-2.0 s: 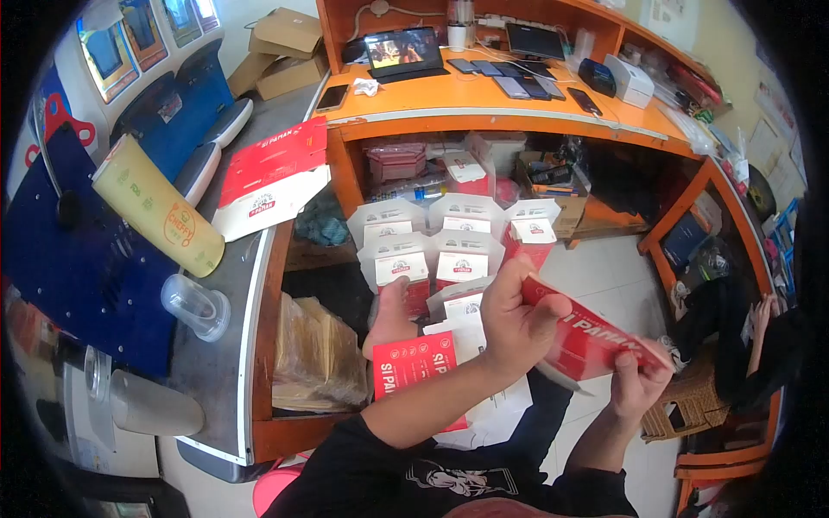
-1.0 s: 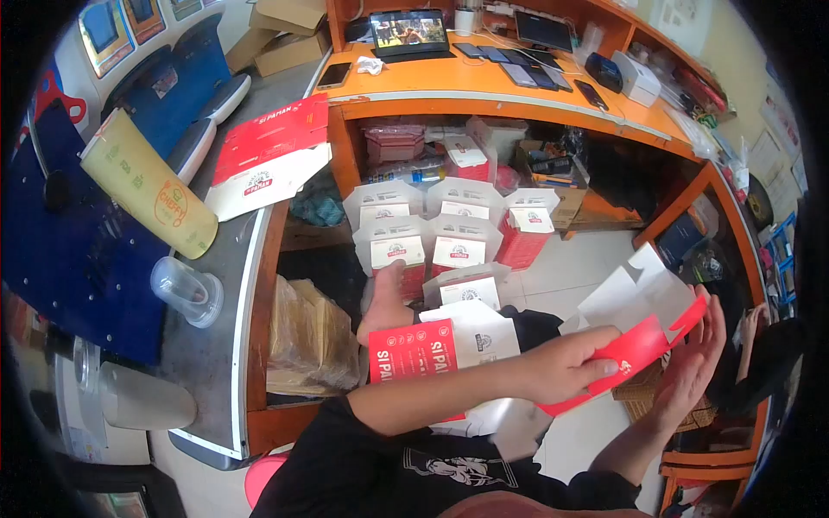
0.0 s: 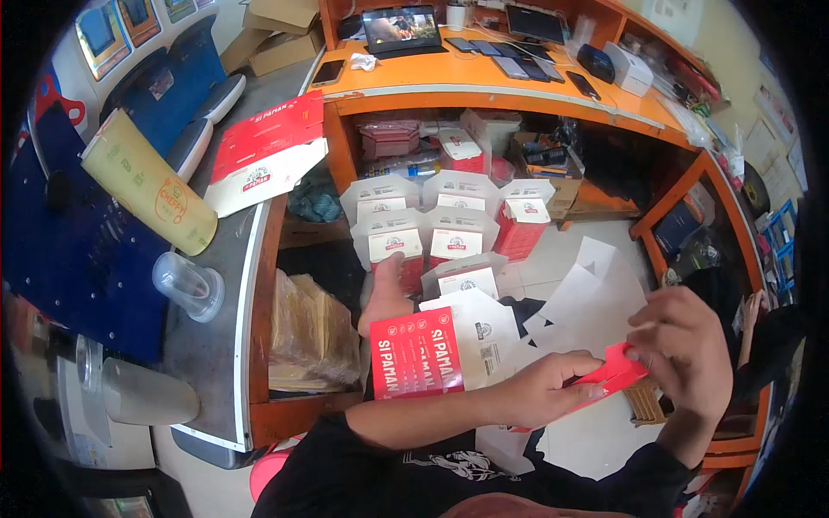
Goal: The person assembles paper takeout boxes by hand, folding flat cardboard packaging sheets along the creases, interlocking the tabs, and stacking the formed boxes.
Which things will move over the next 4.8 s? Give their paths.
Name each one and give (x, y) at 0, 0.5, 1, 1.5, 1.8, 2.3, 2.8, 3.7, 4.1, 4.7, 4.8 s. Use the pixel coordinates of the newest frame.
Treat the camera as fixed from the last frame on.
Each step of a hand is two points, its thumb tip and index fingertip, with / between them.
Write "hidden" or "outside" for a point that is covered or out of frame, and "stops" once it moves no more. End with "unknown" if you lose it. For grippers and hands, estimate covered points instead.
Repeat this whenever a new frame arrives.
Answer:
red and white takeout box: (589, 350) (561, 342) (579, 367) (568, 272) (566, 243) (564, 251) (568, 253) (566, 356) (561, 354) (512, 333) (531, 314)
left hand: (601, 390)/(603, 388) (596, 381)/(599, 366) (610, 355)/(614, 346) (572, 233)/(583, 220) (560, 210)/(572, 202) (578, 246)/(587, 224) (577, 280)/(590, 256) (566, 381)/(588, 361) (551, 375)/(573, 353) (491, 268)/(513, 278) (501, 283)/(521, 293)
right hand: (633, 359)/(638, 349) (619, 360)/(614, 355) (597, 381)/(606, 296) (569, 364)/(605, 327) (564, 339)/(571, 313) (577, 310)/(587, 293) (566, 328)/(570, 328) (561, 396)/(604, 282) (564, 401)/(592, 269) (571, 396)/(558, 290) (583, 356)/(559, 295)

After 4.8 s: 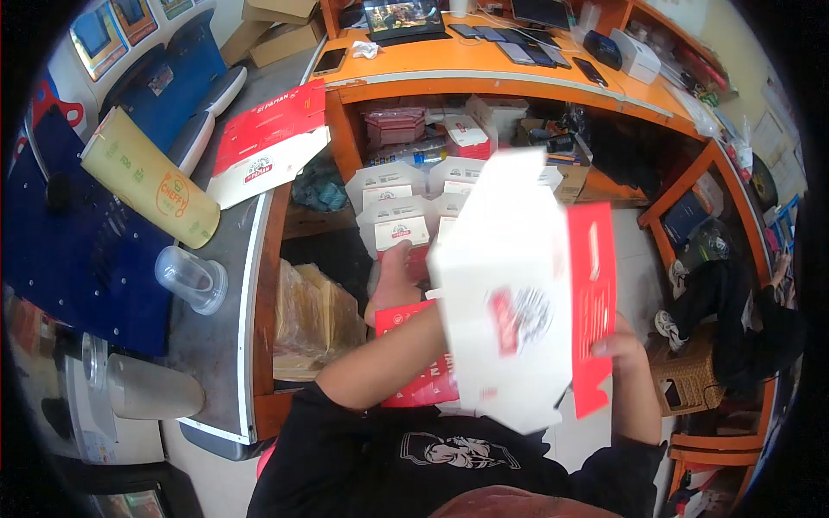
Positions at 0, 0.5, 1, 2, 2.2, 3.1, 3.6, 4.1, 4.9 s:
red and white takeout box: (538, 304) (556, 287) (548, 343) (553, 380) (541, 389) (568, 341) (571, 283) (555, 283) (613, 276)
left hand: (507, 272)/(528, 282) (560, 344)/(555, 335) (557, 350)/(563, 354) (560, 418)/(572, 419) (556, 429)/(573, 419) (565, 310)/(580, 297) (565, 256)/(575, 248) (584, 304)/(583, 299) (563, 281)/(580, 288)
right hand: (591, 348)/(567, 285) (602, 292)/(588, 277) (580, 356)/(581, 329) (590, 398)/(586, 375) (579, 411)/(574, 388) (581, 381)/(600, 337) (582, 355)/(591, 343) (571, 345)/(593, 333) (569, 373)/(594, 308)

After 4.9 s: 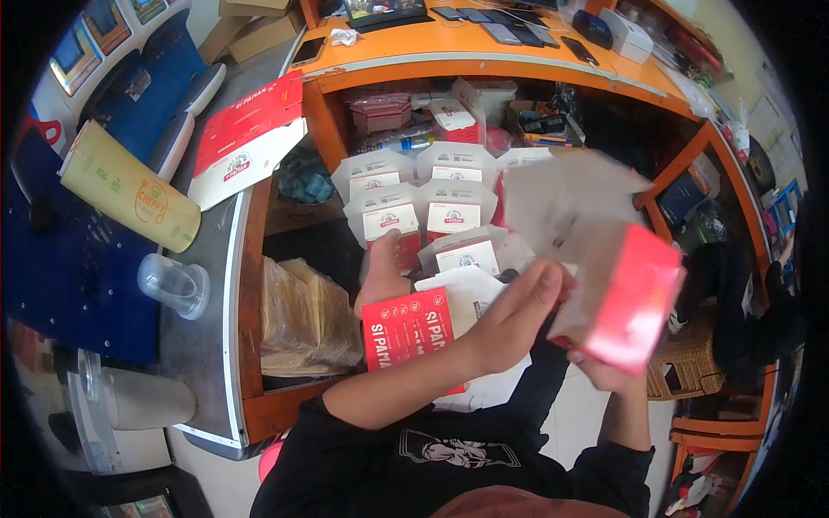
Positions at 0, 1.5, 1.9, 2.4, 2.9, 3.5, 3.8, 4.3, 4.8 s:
red and white takeout box: (609, 265) (527, 235) (529, 261) (495, 319) (485, 339) (482, 347) (481, 346) (477, 342) (476, 338)
stack of nested red and white takeout boxes: (409, 333) (409, 333) (409, 333) (419, 343) stops
left hand: (553, 275)/(572, 281) (508, 294)/(440, 191) (514, 281)/(466, 198) (421, 310)/(421, 288) (428, 318)/(433, 296) (439, 315)/(443, 300) (433, 317)/(438, 307) (434, 318)/(438, 308) (427, 319)/(432, 307)
right hand: (563, 368)/(589, 299) (581, 305)/(546, 286) (523, 353)/(514, 335) (485, 379)/(474, 371) (477, 403)/(463, 387) (474, 319)/(468, 312) (467, 323)/(457, 315) (465, 297)/(457, 289) (469, 307)/(462, 293)

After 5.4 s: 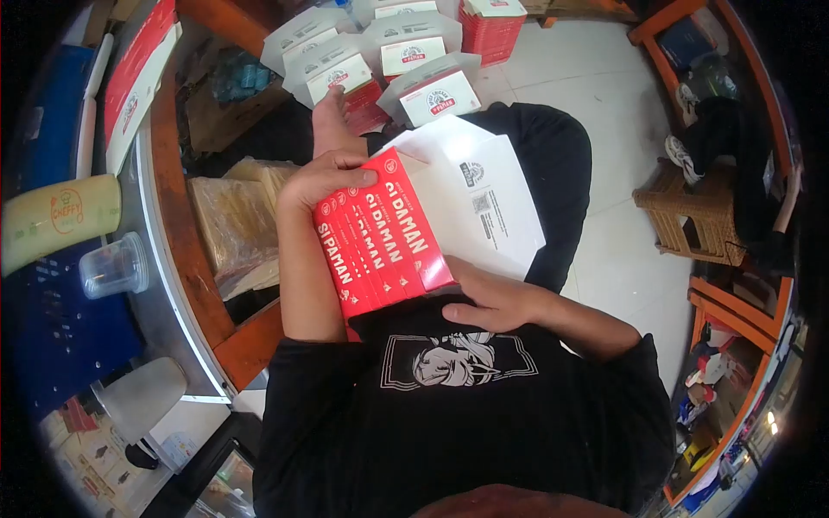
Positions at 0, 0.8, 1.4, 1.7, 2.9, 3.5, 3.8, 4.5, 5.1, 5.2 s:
red and white takeout box: (443, 210) (468, 220) (436, 251) stops
red and white takeout box: (137, 84) (137, 84) (135, 73) (140, 70) (639, 2) (616, 28) (652, 31) outside (666, 69) (653, 58)
stack of nested red and white takeout boxes: (369, 242) (378, 240) (245, 325) stops
left hand: (374, 175)/(383, 175) (390, 182)/(396, 163) (165, 65)/(151, 82) (112, 70)/(112, 77) (582, 30)/outside outside (525, 32)/outside (508, 31)/(539, 34) (596, 180)/(627, 93) (594, 164)/(604, 72)
right hand: (448, 309)/(424, 267) (517, 139)/(516, 107) (517, 103)/(499, 105) (527, 99)/(501, 103) (766, 155)/(780, 147) (699, 110)/(688, 65) (725, 113)/(719, 71) (620, 118)/(603, 74) (697, 109)/(710, 61) (679, 124)/(695, 72)

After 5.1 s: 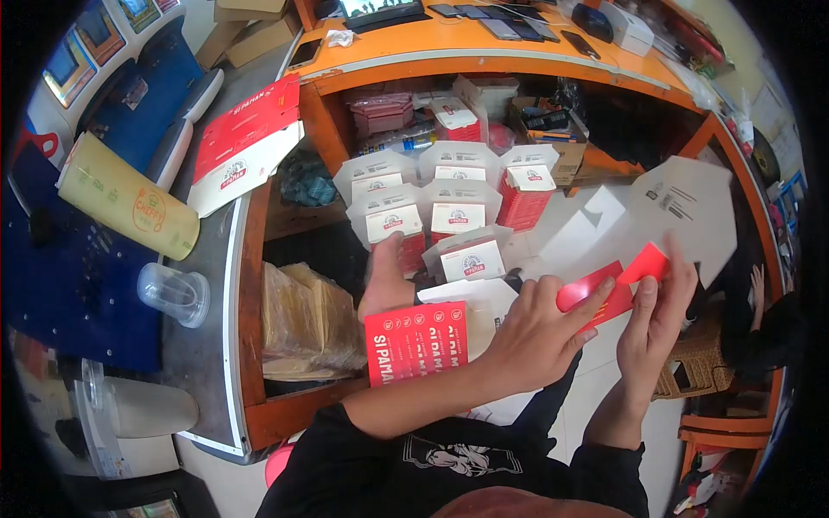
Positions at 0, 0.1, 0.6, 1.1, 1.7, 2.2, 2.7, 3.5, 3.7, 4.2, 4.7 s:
red and white takeout box: (628, 259) (622, 254) (580, 257) (592, 248) (570, 243) (567, 253) (569, 233) (602, 317) (588, 314) (575, 302) (569, 273)
left hand: (583, 329)/(605, 276) (582, 319)/(594, 265) (570, 329)/(565, 329) (578, 314)/(581, 295) (587, 304)/(575, 297) (556, 202)/(563, 193) (575, 228)/(580, 201) (589, 309)/(603, 288) (581, 290)/(597, 282) (565, 259)/(586, 254) (551, 234)/(596, 244)
right hand: (645, 278)/(660, 243) (633, 289)/(647, 255) (610, 326)/(600, 299) (615, 316)/(604, 286) (606, 305)/(606, 275) (557, 345)/(576, 323) (578, 308)/(592, 303) (564, 387)/(635, 256) (556, 364)/(637, 257) (556, 365)/(626, 254) (569, 359)/(594, 273)

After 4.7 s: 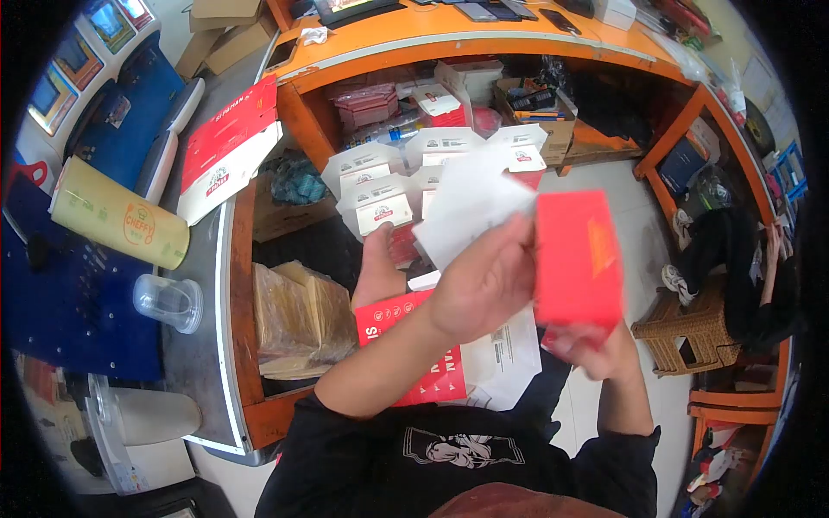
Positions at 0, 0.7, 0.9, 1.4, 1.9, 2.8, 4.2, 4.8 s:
red and white takeout box: (551, 253) (530, 276) (535, 271) (515, 286) (509, 265) (498, 249) (493, 230) (503, 228)
left hand: (521, 212)/(574, 220) (521, 340)/(534, 334) (522, 324)/(531, 319) (527, 314)/(539, 310) (532, 306)/(531, 305) (523, 284)/(523, 274) (508, 284)/(512, 273) (509, 248)/(513, 241)
right hand: (559, 342)/(581, 251) (581, 336)/(585, 277) (592, 321)/(603, 297) (560, 330)/(550, 297) (566, 299)/(563, 280) (566, 277)/(552, 258) (555, 275)/(546, 245) (545, 259)/(529, 226)

